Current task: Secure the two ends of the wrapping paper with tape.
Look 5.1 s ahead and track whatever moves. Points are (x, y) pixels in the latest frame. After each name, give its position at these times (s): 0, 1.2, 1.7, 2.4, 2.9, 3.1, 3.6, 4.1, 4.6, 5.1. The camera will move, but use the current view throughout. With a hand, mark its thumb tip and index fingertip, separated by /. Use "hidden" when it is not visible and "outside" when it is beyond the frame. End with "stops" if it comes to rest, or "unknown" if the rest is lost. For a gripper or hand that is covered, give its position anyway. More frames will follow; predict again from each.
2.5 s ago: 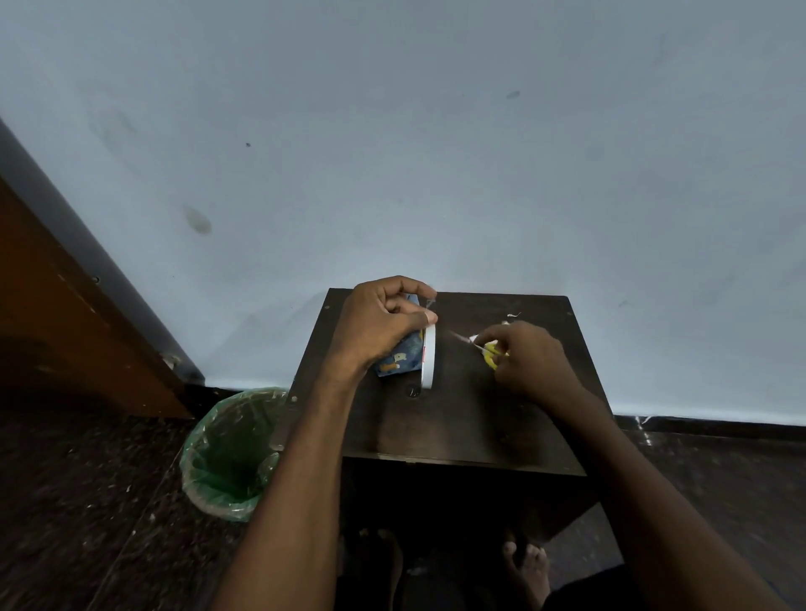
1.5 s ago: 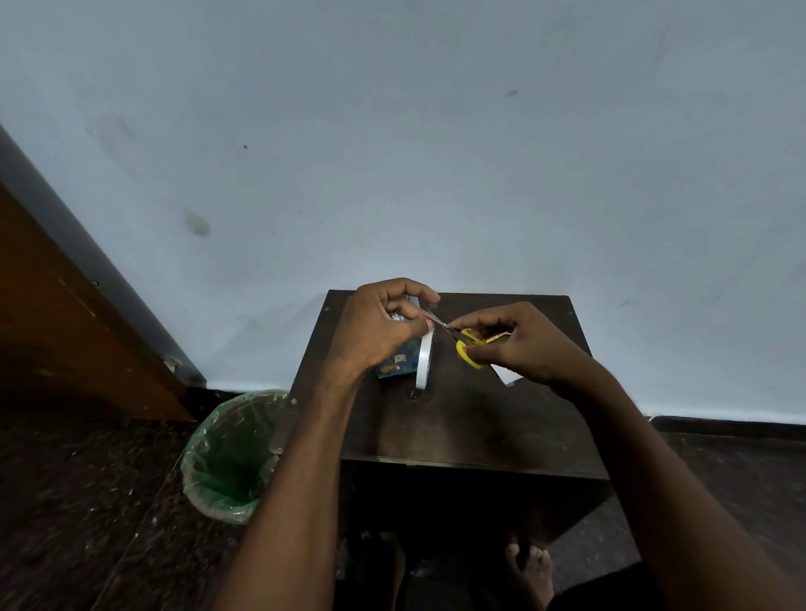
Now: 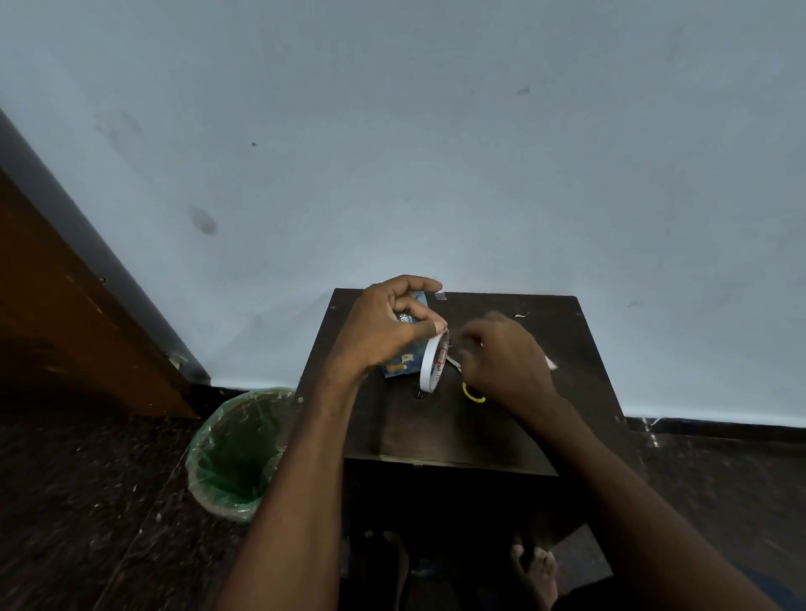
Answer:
roll of clear tape: (435, 360) (452, 339) (483, 359) (503, 365) stops
left hand: (439, 324)/(439, 291) (442, 314)/(426, 278) (419, 323)/(404, 270) (410, 324)/(394, 284) (407, 321)/(388, 283) (406, 322)/(390, 298) (403, 326)/(398, 298) (396, 331)/(398, 297) (392, 300)/(399, 295) (400, 295)/(402, 293)
right hand: (465, 354)/(465, 351) (477, 322)/(465, 310) (495, 345)/(480, 344) (422, 313)/(423, 284) (415, 321)/(421, 279) (412, 321)/(422, 276) (413, 316)/(421, 291) (412, 308)/(412, 302) (419, 314)/(418, 312) (415, 324)/(413, 319)

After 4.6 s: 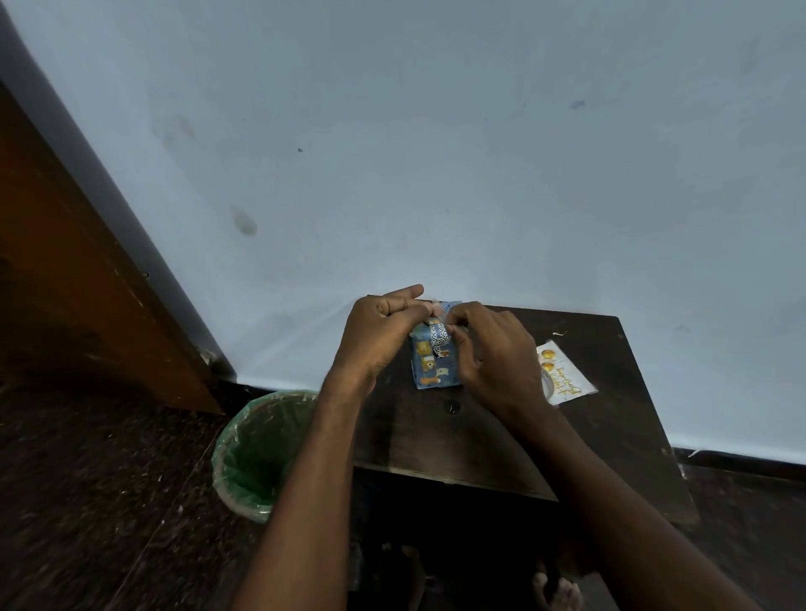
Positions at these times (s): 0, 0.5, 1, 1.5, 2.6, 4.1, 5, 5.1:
roll of clear tape: (545, 385) (545, 385) (545, 385) (545, 385) hidden (518, 345) (502, 306) (503, 304)
box wrapped in blue patterned paper: (435, 350) (433, 352) (431, 352) (430, 352) (440, 346) (461, 356) stops
left hand: (432, 310)/(439, 306) (440, 306)/(442, 304) (446, 303)/(444, 297) (438, 315)/(429, 305) (409, 301)/(413, 279) (458, 309)/(473, 295) (473, 289)/(476, 303) (478, 301)/(476, 304)
right hand: (458, 326)/(457, 324) (453, 336)/(452, 331) (453, 332)/(453, 331) (452, 339)/(449, 332) (455, 341)/(480, 281) (518, 344)/(518, 352) (488, 332)/(492, 334) (489, 332)/(492, 334)

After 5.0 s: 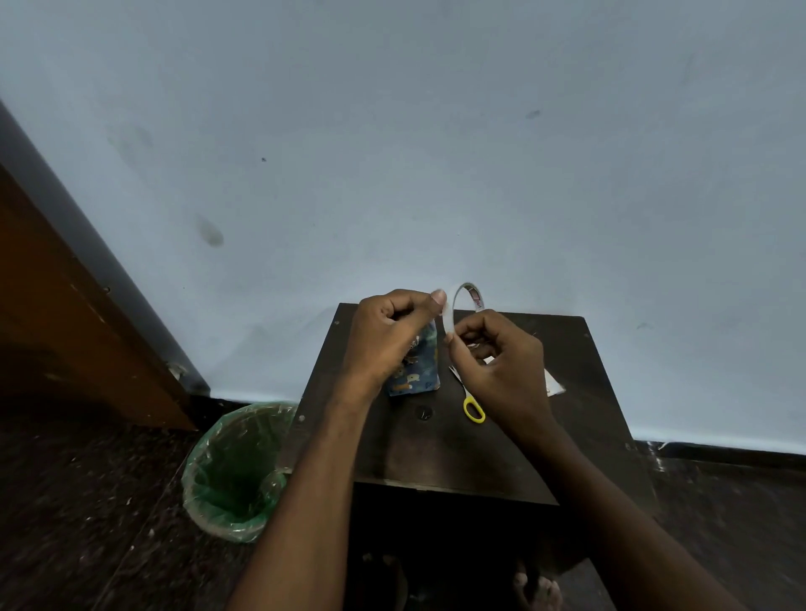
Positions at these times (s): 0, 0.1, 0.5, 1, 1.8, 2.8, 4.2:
roll of clear tape: (465, 311) (466, 309) (469, 307) (459, 326) (449, 353) (458, 370) (454, 371)
left hand: (437, 295)/(441, 309) (443, 307)/(441, 310) (440, 309)/(436, 307) (435, 307)/(440, 308) (448, 322)/(444, 305) (454, 336)/(457, 304) (460, 336)/(460, 321)
right hand: (453, 337)/(457, 339) (454, 337)/(458, 339) (456, 333)/(458, 338) (454, 339)/(458, 350) (483, 329)/(472, 339) (454, 329)/(461, 314) (487, 312)/(480, 313)

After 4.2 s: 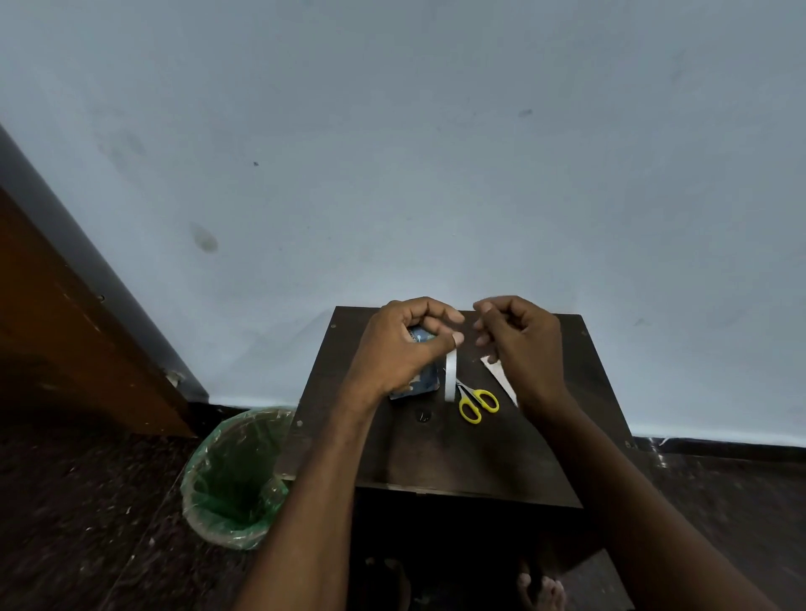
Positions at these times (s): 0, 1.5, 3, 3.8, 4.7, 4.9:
yellow-handled scissors: (471, 397) (493, 346) (482, 337) (482, 391) stops
roll of clear tape: (451, 373) (450, 364) (451, 362) (454, 368) (458, 364) (477, 381)
left hand: (456, 338)/(456, 323) (449, 332)/(455, 310) (447, 333)/(449, 292) (454, 334)/(450, 294) (456, 330)/(433, 285) (442, 332)/(433, 293)
right hand: (483, 312)/(477, 314) (500, 363)/(486, 341) (483, 347)/(473, 328) (460, 357)/(452, 320) (479, 336)/(462, 324) (480, 352)/(467, 351)

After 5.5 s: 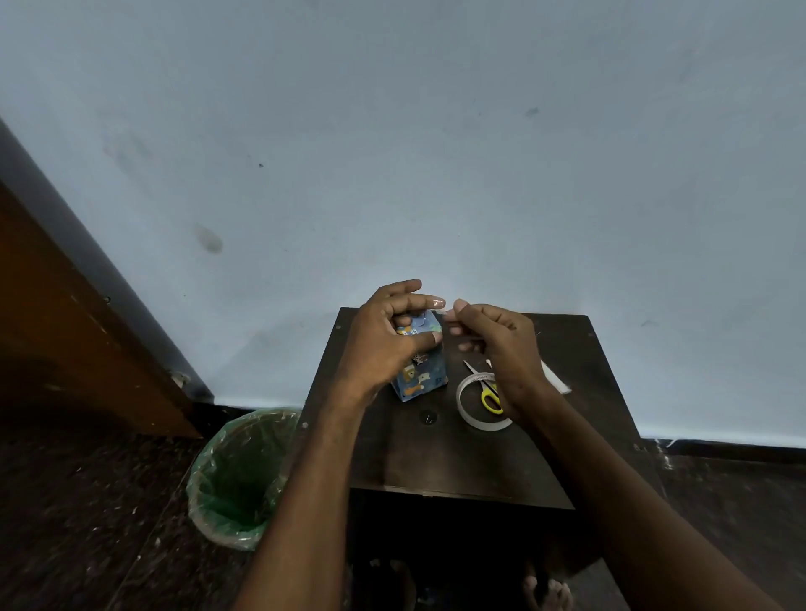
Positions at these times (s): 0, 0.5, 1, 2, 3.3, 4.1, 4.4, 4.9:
box wrapped in blue patterned paper: (422, 360) (421, 361) (422, 364) (424, 368) (416, 362) (426, 360) (426, 361) (435, 372)
left hand: (438, 336)/(441, 299) (416, 323)/(436, 306) (419, 338)/(424, 318) (434, 325)/(428, 331) (401, 315)/(401, 308) (403, 326)/(417, 294) (418, 324)/(429, 307) (424, 325)/(450, 315)
right hand: (459, 305)/(448, 317) (446, 320)/(441, 326) (457, 325)/(451, 333) (453, 335)/(452, 348) (429, 352)/(438, 330) (434, 337)/(427, 318) (465, 334)/(457, 336) (460, 434)/(477, 424)

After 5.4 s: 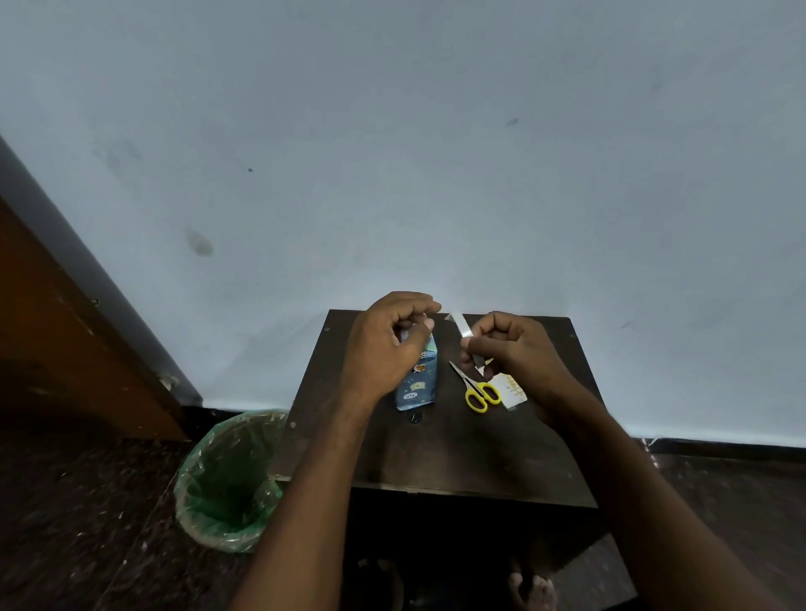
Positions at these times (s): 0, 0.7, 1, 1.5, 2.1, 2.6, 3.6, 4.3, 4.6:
roll of clear tape: (470, 341) (463, 318) (459, 331) (461, 356) (450, 354) (446, 363) stops
left hand: (424, 320)/(437, 307) (436, 311)/(433, 310) (432, 311)/(433, 310) (442, 310)/(440, 310) (450, 324)/(439, 312) (452, 331)/(449, 314) (456, 335)/(456, 319) (446, 336)/(449, 314) (446, 335)/(448, 313)
right hand: (468, 345)/(475, 350) (448, 342)/(460, 345) (447, 340)/(457, 347) (451, 335)/(458, 348) (485, 362)/(478, 366) (472, 315)/(467, 303) (464, 320)/(464, 319) (485, 389)/(481, 386) (476, 387)/(482, 374)

